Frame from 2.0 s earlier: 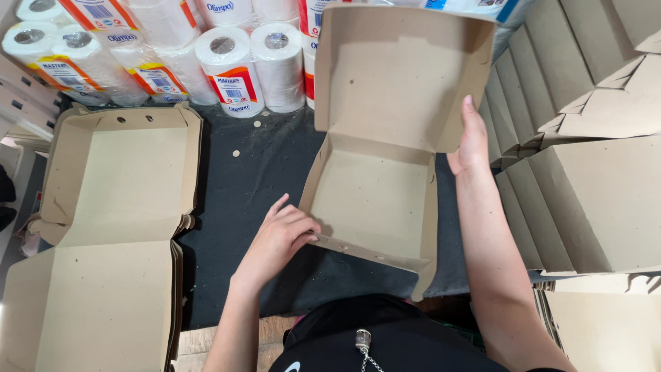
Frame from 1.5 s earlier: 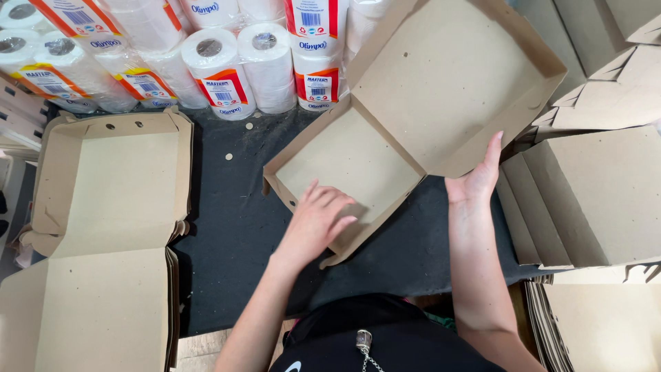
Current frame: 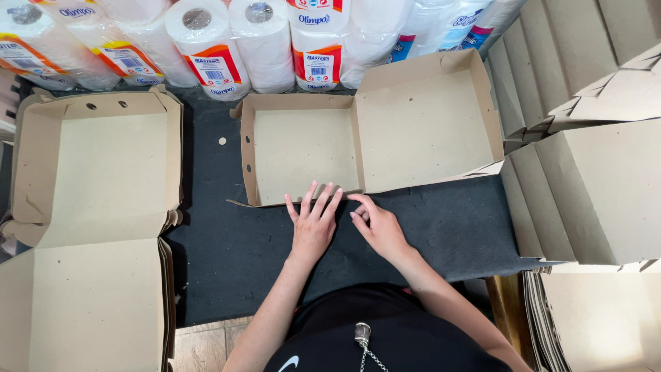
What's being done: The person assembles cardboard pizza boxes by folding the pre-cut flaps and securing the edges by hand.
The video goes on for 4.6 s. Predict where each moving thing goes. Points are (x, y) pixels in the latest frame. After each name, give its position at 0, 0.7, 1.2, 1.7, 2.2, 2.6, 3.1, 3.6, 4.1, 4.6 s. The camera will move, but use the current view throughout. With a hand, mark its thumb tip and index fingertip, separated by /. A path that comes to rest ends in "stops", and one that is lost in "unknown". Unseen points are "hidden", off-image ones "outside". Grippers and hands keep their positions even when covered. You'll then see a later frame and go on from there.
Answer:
brown cardboard pizza box: (358, 144) (357, 144) (362, 145) (337, 155) (300, 159) stops
left hand: (329, 214)/(342, 191) (330, 213)/(341, 190) (326, 209)/(333, 188) (283, 208)/(279, 211) (335, 216)/(328, 207) (360, 203)/(357, 187) (360, 202)/(360, 198) (364, 202)/(365, 198) (408, 193)/(402, 196) (407, 193)/(401, 197)
right hand: (354, 215)/(349, 199) (350, 201)/(341, 200) (376, 208)/(375, 193) (406, 202)/(405, 198) (369, 203)/(368, 199) (431, 195)/(438, 187) (414, 194)/(411, 192) (410, 196)/(407, 196) (414, 196)/(413, 196) (415, 194)/(414, 194)

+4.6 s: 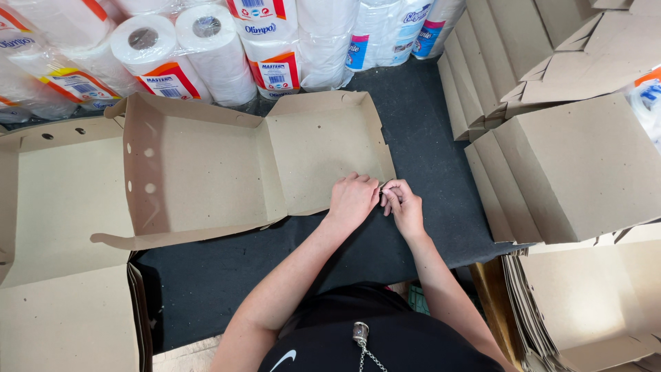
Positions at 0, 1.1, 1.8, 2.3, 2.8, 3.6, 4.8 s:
brown cardboard pizza box: (270, 167) (267, 167) (276, 168) (279, 160) (223, 128) (201, 159) (280, 163)
left hand: (375, 189)/(370, 194) (376, 189)/(369, 195) (323, 115)/(313, 110) (260, 45)/(271, 60) (37, 91)/(95, 58) (83, 305)/(115, 235) (255, 239)/(225, 229)
right hand: (384, 189)/(383, 189) (409, 180)/(401, 188) (428, 182)/(423, 175) (432, 191)/(430, 178) (315, 228)/(308, 225) (295, 249)/(285, 235) (362, 214)/(353, 217)

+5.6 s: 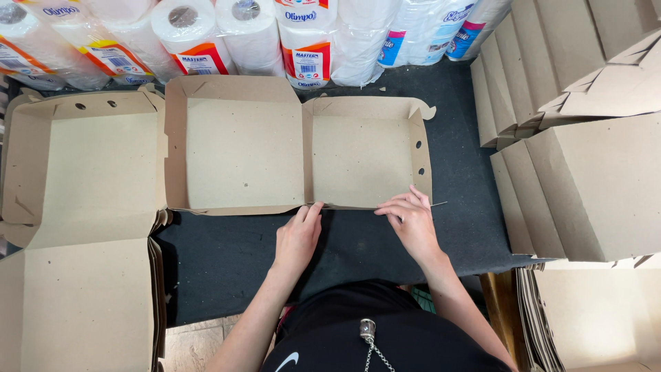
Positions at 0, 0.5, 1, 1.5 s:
brown cardboard pizza box: (308, 153) (306, 153) (306, 153) (334, 164)
left hand: (316, 216)/(320, 204) (313, 214)/(318, 205) (314, 212)/(318, 208) (333, 226)/(331, 228)
right hand: (386, 213)/(377, 216) (385, 213)/(375, 216) (386, 210)/(378, 214) (436, 211)/(426, 216)

